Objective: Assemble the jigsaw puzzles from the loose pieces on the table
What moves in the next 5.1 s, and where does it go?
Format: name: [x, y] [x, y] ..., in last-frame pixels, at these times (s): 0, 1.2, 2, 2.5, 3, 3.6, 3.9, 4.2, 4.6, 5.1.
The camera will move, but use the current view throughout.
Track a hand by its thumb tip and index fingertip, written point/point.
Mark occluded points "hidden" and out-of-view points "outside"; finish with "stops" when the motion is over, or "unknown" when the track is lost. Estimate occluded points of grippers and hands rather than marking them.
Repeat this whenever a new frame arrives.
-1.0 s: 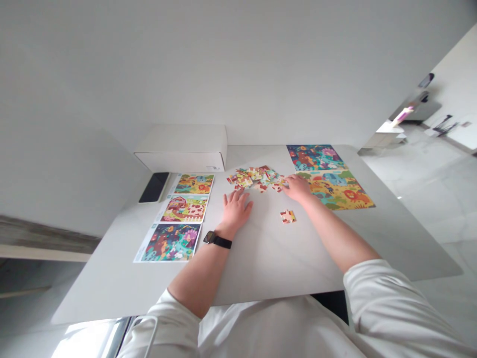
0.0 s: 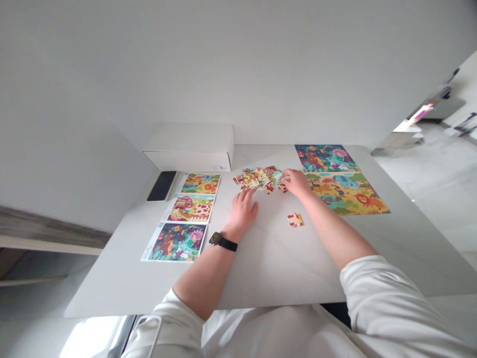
pale blue puzzle piece: [278, 175] [303, 187] [294, 202] [297, 205] [294, 206] [294, 206] [294, 206] [294, 206] hidden hidden
yellow-green puzzle piece: hidden hidden hidden hidden hidden [284, 173] [293, 172] [286, 191] [281, 204] [280, 203]
left hand: [254, 203]/[256, 190] [278, 224]/[284, 216] [299, 258]/[304, 245] [277, 224]/[280, 217] [249, 201]/[251, 195] [251, 201]/[254, 197] [253, 201]/[256, 198] [265, 203]/[265, 201] [280, 207]/[271, 205] [281, 212]/[273, 209]
right hand: [282, 179]/[280, 173] [305, 186]/[306, 188] [297, 199]/[295, 195] [293, 204]/[291, 202] [295, 189]/[292, 185] [278, 178]/[282, 173] [288, 176]/[288, 174] [291, 196]/[290, 197] [287, 207]/[285, 202] [282, 206]/[283, 208]

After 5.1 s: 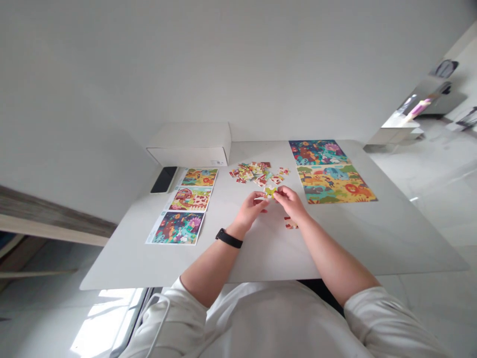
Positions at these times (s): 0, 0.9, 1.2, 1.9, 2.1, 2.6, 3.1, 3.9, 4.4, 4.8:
yellow-green puzzle piece: [271, 192] [272, 196] [272, 198] [282, 200] stops
left hand: [270, 199]/[265, 198] [268, 203]/[266, 195] [270, 204]/[270, 199] [278, 207]/[279, 204] [283, 205]/[284, 204] [284, 209]/[285, 204] [283, 206]/[287, 201] [282, 206]/[286, 202] [281, 206]/[286, 201] [269, 195]/[272, 191]
right hand: [272, 194]/[274, 197] [276, 196]/[278, 189] [279, 194]/[279, 188] [295, 197]/[283, 196] [299, 194]/[286, 190] [296, 197]/[285, 196] [292, 196]/[284, 196] [289, 199]/[286, 200] [289, 200]/[286, 199] [289, 195]/[286, 195]

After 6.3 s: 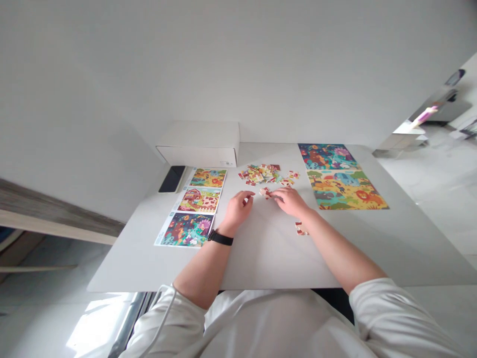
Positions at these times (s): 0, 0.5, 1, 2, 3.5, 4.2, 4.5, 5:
mint green puzzle piece: hidden hidden [283, 178] [283, 177] [287, 195] stops
left hand: [250, 199]/[254, 196] [250, 199]/[254, 196] [250, 198]/[254, 196] [250, 198]/[254, 196] [280, 201]/[287, 189] [280, 202]/[284, 193] [278, 201]/[281, 194] [278, 201]/[282, 197]
right hand: [276, 199]/[269, 196] [278, 186]/[274, 182] [289, 183]/[286, 180] [287, 174]/[280, 173] [293, 191]/[291, 188] [288, 195]/[286, 191] [299, 190]/[295, 187] [297, 200]/[290, 198]

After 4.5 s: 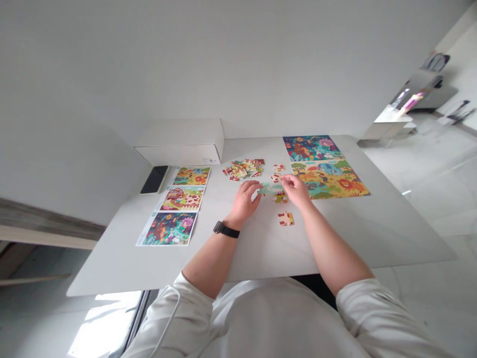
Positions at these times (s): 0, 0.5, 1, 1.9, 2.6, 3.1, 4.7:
left hand: [260, 195]/[263, 188] [262, 195]/[266, 191] [264, 196]/[269, 192] [265, 198]/[269, 192] [255, 195]/[257, 183] [253, 185]/[255, 181] unknown
right hand: [281, 183]/[278, 180] [281, 193]/[275, 191] [281, 193]/[275, 192] [280, 193]/[275, 192] [280, 192]/[276, 191] [280, 180]/[276, 177] [263, 166]/[260, 166]

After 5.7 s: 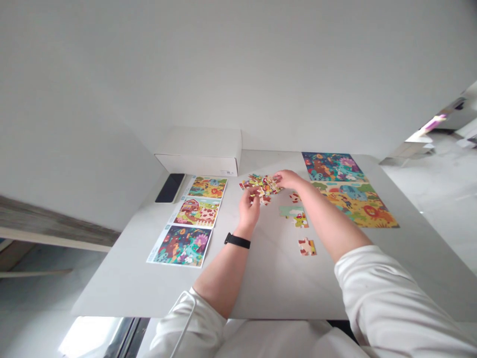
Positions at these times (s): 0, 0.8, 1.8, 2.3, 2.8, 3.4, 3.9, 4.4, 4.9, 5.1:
fence-pattern corner puzzle piece: [277, 180] [289, 199] [311, 231] [315, 230] [314, 260] [310, 260] [310, 261] [308, 259] stops
fence-pattern edge puzzle piece: hidden [272, 204] [286, 242] [285, 248] hidden hidden [284, 252] [286, 253] [294, 258] [294, 260]
right hand: [277, 186]/[272, 179] [279, 206]/[285, 203] [314, 230]/[315, 225] [318, 227]/[318, 219] [313, 254]/[311, 248] [315, 261]/[306, 255] [314, 264]/[305, 255] [311, 261]/[304, 251] stops

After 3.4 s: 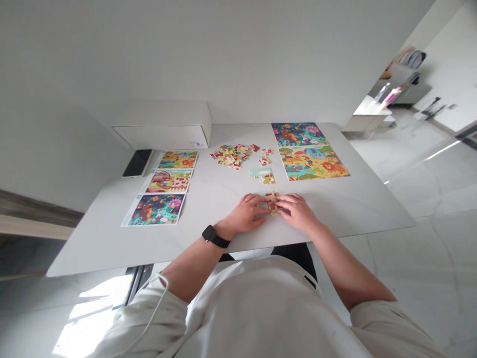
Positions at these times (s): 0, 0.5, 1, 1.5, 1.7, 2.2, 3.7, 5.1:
fence-pattern edge puzzle piece: hidden [251, 205] [253, 205] [260, 208] stops
red and yellow striped puzzle piece: hidden hidden hidden hidden hidden hidden [221, 159] [248, 177]
left hand: [264, 219]/[273, 212] [253, 211]/[256, 207] [256, 212]/[260, 200] [263, 214]/[266, 210] [263, 214]/[266, 211] [262, 212]/[268, 211] [225, 165]/[222, 156] [242, 175]/[237, 176]
right hand: [279, 210]/[272, 206] [278, 212]/[271, 207] [276, 210]/[270, 204] [276, 210]/[271, 203] [276, 210]/[271, 203] [276, 210]/[271, 203] [277, 164]/[274, 165] [251, 179]/[255, 181]

